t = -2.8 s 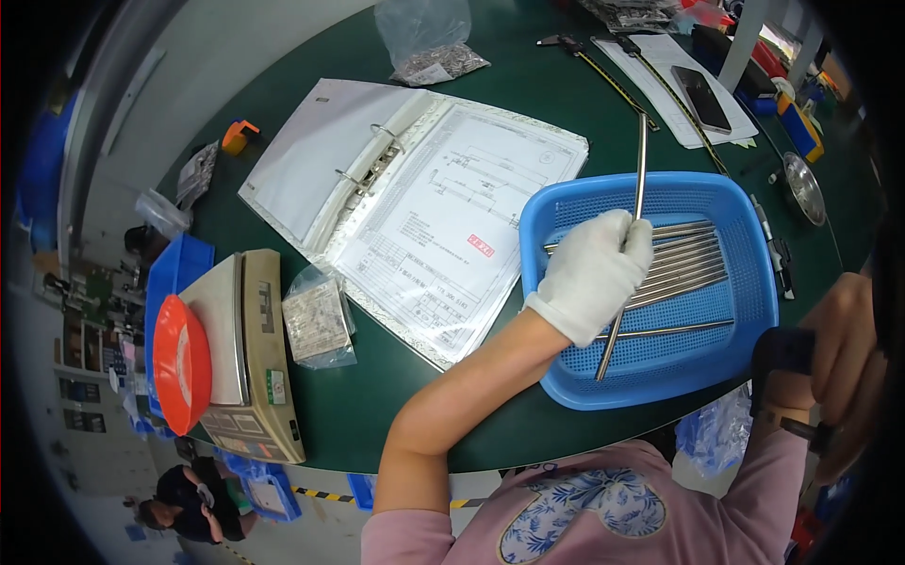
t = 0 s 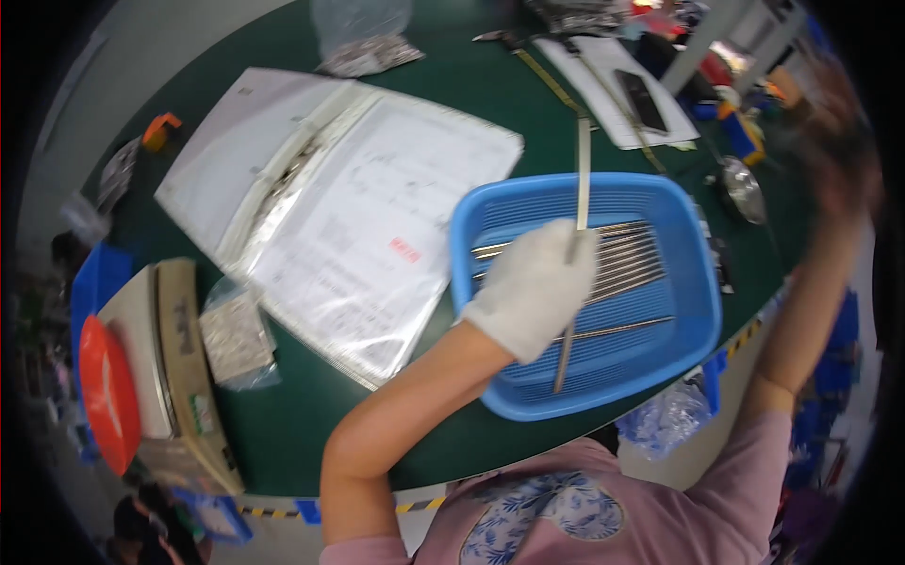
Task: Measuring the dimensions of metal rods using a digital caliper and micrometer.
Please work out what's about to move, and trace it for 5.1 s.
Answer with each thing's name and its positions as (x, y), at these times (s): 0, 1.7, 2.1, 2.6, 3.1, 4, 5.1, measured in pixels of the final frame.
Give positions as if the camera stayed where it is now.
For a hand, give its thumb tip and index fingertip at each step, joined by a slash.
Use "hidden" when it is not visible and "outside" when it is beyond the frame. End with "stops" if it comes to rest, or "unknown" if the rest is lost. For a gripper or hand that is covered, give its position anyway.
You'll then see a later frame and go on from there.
steel rod: (578, 254) (553, 203) (501, 214) (466, 235) (461, 247) (451, 242) (472, 273)
digital caliper: (540, 71) (544, 42) (723, 89) (798, 185) (789, 163) (781, 174) (788, 259)
digital micrometer: (834, 141) (542, 126) stops
left hand: (587, 234)/(573, 258) (587, 199)/(574, 214) (518, 183)/(498, 205) (474, 212)/(499, 238) (492, 228)/(503, 252) (486, 219)/(498, 244) (510, 274)/(516, 278)

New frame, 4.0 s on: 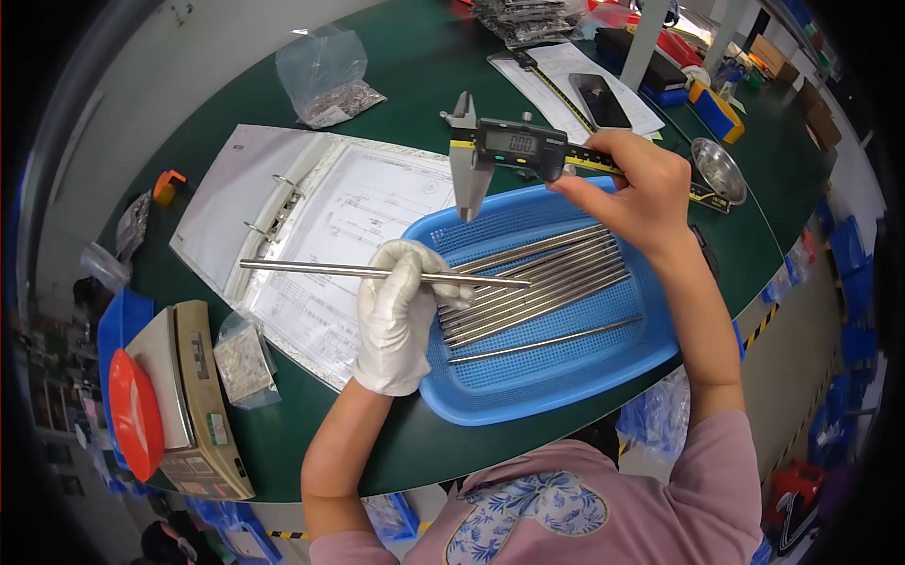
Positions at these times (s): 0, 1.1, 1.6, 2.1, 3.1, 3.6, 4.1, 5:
steel rod: (385, 274) (403, 299) (400, 308) (404, 305) (405, 312) (405, 311) (410, 309) (395, 308)
digital caliper: (573, 155) (664, 230) (673, 241) (671, 253) (637, 267) (637, 268) (643, 268) (648, 262)
left hand: (409, 251)/(430, 270) (435, 297)/(448, 299) (448, 315)/(466, 315) (443, 316)/(462, 312) (421, 316)/(442, 315) (421, 321)/(442, 314) (425, 315)/(442, 314) (436, 311)/(452, 310)
right hand: (555, 184)/(593, 152) (670, 249)/(682, 184) (673, 273)/(703, 205) (668, 276)/(693, 228) (641, 289)/(676, 253) (640, 290)/(673, 252) (641, 291)/(685, 265) (645, 281)/(682, 256)

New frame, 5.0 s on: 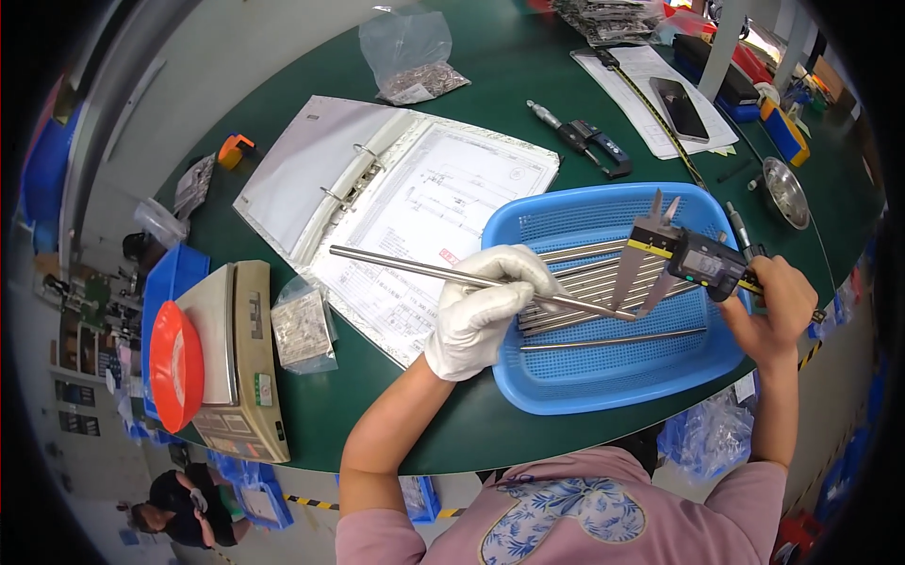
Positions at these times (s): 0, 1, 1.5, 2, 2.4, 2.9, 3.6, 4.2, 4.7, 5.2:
steel rod: (484, 282) (457, 296) (377, 324) (390, 344) (389, 346) stops
digital caliper: (721, 270) (707, 245) (595, 156) (597, 170) stops
left hand: (525, 290)/(538, 291) (488, 295)/(511, 303) (377, 317)/(406, 316) (398, 338)/(425, 343) (397, 340)/(423, 344) (392, 342)/(429, 345) (395, 343)/(430, 349) (398, 343)/(424, 346) (399, 345)/(423, 346) (383, 336)/(425, 350)
right hand: (716, 288)/(752, 268) (712, 275)/(736, 248) (608, 177)/(618, 161) (611, 184)/(618, 164) (612, 189)/(619, 167) (613, 191)/(619, 168) (615, 193)/(619, 169) (617, 194)/(619, 169) (615, 195)/(618, 169) (609, 190)/(617, 171)

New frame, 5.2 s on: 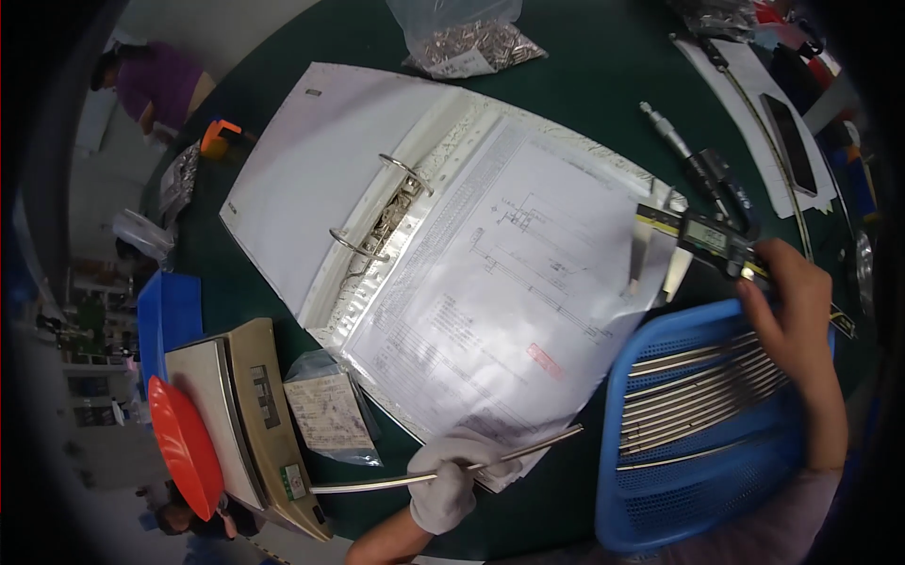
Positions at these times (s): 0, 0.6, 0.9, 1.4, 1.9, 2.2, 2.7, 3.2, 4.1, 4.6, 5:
steel rod: (452, 472) (467, 508) (586, 529) (477, 396) (397, 361) (416, 397) (426, 462) (447, 481) (461, 499) stops
digital caliper: (735, 254) (798, 273) (757, 430) (748, 306) (490, 300) (589, 249) (734, 394) (741, 414) (715, 432) stops
left hand: (448, 460)/(496, 460) (448, 504)/(499, 482) (585, 533)/(628, 490) (659, 401)/(700, 389) (539, 310)/(538, 287) (560, 354)/(589, 363) (459, 438)/(504, 389) (481, 458)/(520, 416) (511, 480)/(548, 440) stops
right hand: (746, 282)/(758, 255) (787, 353)/(791, 310) (743, 479)/(753, 450) (756, 345)/(758, 309) (664, 273)/(630, 262) (691, 266)/(669, 230) (712, 427)/(764, 386) (714, 438)/(784, 402) (701, 455)/(772, 418) stops

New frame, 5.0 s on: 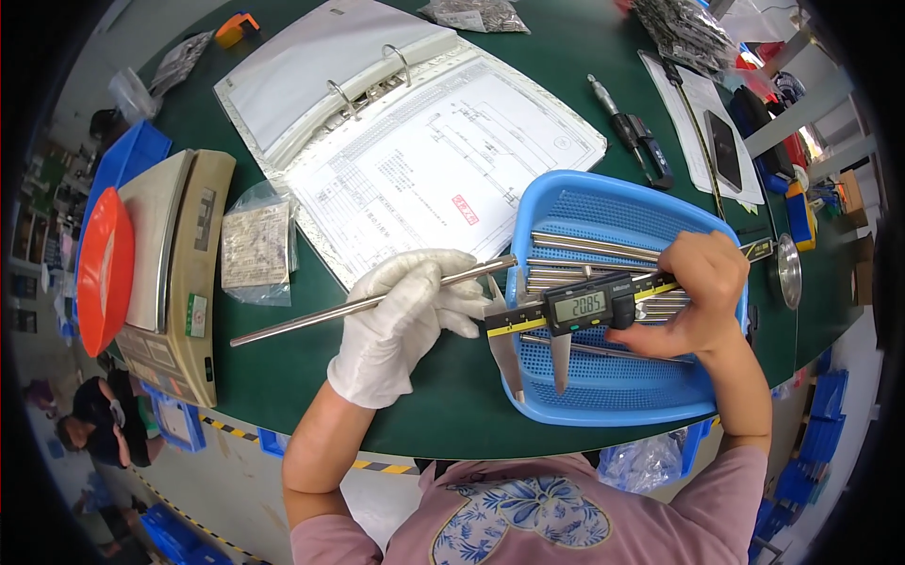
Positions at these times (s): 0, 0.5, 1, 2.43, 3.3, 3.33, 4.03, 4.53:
left hand: (425, 270)/(464, 262) (411, 255)/(454, 251) (412, 261)/(457, 259) (422, 263)/(463, 262) (420, 262)/(457, 262) (420, 262)/(457, 262) (415, 265)/(452, 263) (422, 269)/(457, 267)
right hand: (610, 322)/(680, 285) (617, 316)/(666, 279) (618, 320)/(663, 280) (617, 323)/(671, 283) (626, 317)/(662, 279) stops

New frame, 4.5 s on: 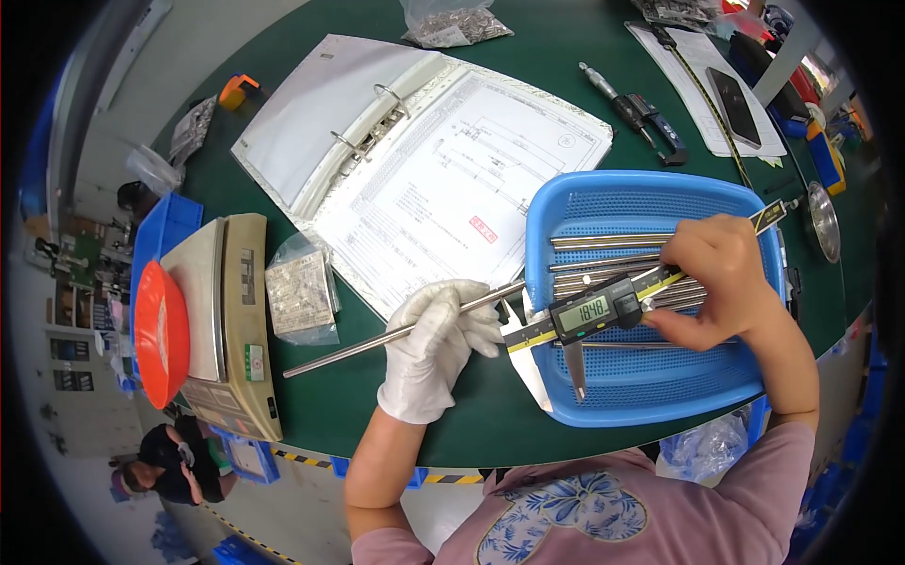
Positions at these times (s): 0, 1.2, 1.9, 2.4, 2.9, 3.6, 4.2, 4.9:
steel rod: (407, 329) (400, 362) (404, 355) (402, 358) (405, 358) (409, 358) (387, 374) (384, 341)
digital caliper: (636, 290) (633, 313) (634, 317) (631, 314) (633, 321) (634, 320) (628, 295) (680, 210)
technical drawing page in plastic sleeve: (452, 184) (452, 184) (464, 181) (463, 176) (466, 172) (468, 171) (454, 183) (454, 183)
left hand: (442, 298)/(479, 289) (416, 334)/(432, 325) (417, 331)/(434, 323) (412, 337)/(432, 330) (413, 341)/(436, 334) (417, 340)/(440, 333) (409, 343)/(411, 327) (402, 277)/(473, 327)
right hand: (653, 310)/(681, 270) (636, 322)/(674, 274) (642, 326)/(681, 274) (638, 318)/(679, 270) (639, 327)/(678, 275) (639, 324)/(683, 277) (636, 316)/(642, 257) (683, 255)/(700, 191)

